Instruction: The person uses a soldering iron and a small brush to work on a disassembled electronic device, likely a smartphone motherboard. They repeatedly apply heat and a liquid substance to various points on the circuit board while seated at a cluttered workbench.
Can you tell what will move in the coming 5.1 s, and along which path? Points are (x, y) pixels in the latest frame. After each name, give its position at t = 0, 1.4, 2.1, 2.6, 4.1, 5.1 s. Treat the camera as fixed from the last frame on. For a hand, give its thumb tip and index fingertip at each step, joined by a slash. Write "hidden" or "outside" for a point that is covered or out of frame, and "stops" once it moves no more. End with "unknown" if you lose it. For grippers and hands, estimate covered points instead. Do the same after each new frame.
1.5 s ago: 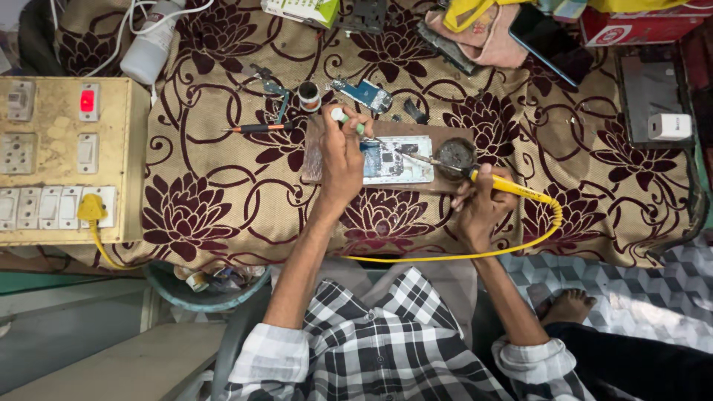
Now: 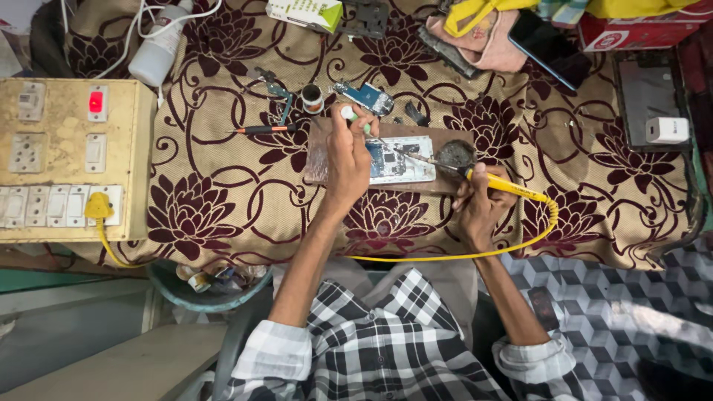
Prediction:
opened white smartphone: (398, 159) (396, 143) stops

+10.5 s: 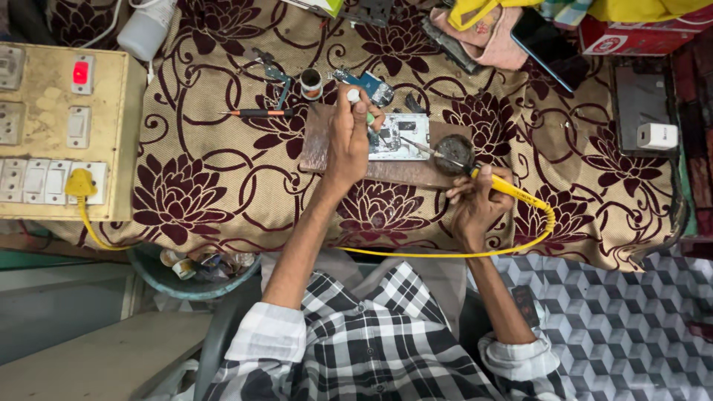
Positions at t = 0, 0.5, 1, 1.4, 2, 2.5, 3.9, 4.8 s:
yellow soldering iron: (490, 180) (485, 178) (483, 179) (487, 185) (484, 180) (490, 175) (476, 155) (472, 136)
green precision tool with white cap: (365, 111) (366, 112) (354, 110) (349, 110) (359, 107) (353, 116) stops
left hand: (357, 101)/(369, 106) (356, 104)/(372, 105) (345, 101)/(359, 99) (338, 104)/(352, 98) (350, 99)/(362, 101) (340, 111)/(353, 110) (344, 106)/(357, 109) (347, 108)/(360, 110)
right hand: (490, 169)/(481, 171) (482, 168)/(473, 164) (482, 167)/(472, 172) (484, 176)/(481, 172) (481, 166)/(473, 169) (489, 160)/(483, 169) (464, 137)/(466, 154) (461, 121)/(458, 137)

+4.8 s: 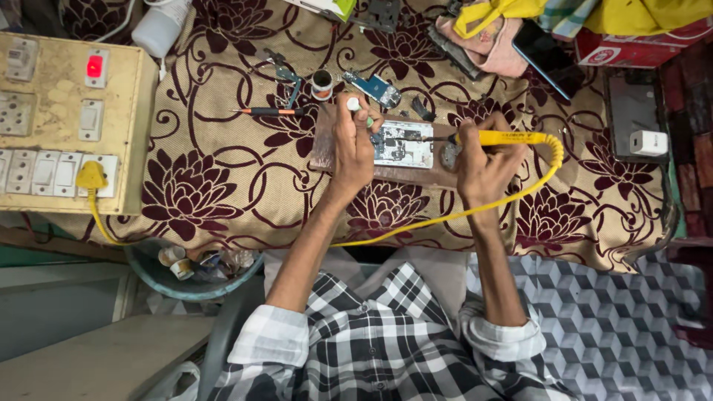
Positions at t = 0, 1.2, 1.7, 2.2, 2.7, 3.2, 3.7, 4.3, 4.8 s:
yellow soldering iron: (477, 138) (477, 93) (490, 175) (481, 177) (480, 179) (481, 177) (482, 179) (492, 199) (491, 198)
right hand: (467, 124)/(464, 139) (469, 89)/(465, 101) (492, 160)/(483, 169) (479, 161)/(473, 170) (476, 166)/(468, 172) (478, 162)/(470, 173) (480, 167)/(473, 171) (486, 186)/(480, 188) (489, 186)/(484, 185)

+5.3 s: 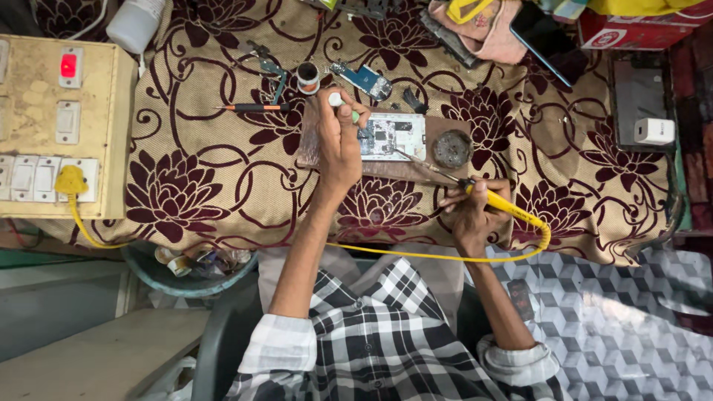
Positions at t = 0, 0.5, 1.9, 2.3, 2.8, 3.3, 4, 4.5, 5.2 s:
yellow soldering iron: (485, 196) (479, 192) (481, 186) (479, 183) (478, 186) (477, 188) (477, 186) (486, 191) (485, 190)
right hand: (483, 183)/(479, 183) (475, 184)/(470, 180) (479, 175)/(471, 176) (474, 169)/(464, 177) (473, 169)/(464, 177) (473, 173)/(469, 180) (474, 172)/(464, 179) (484, 176)/(478, 182) (484, 178)/(476, 182)

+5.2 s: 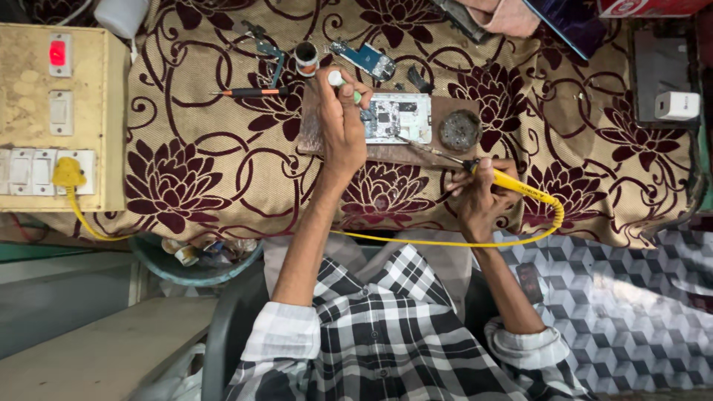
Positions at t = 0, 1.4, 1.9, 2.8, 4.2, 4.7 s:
right hand: (490, 162)/(482, 166) (490, 166)/(497, 157) (493, 161)/(486, 166) (499, 158)/(492, 169) (490, 160)/(482, 169) (494, 158)/(488, 164)

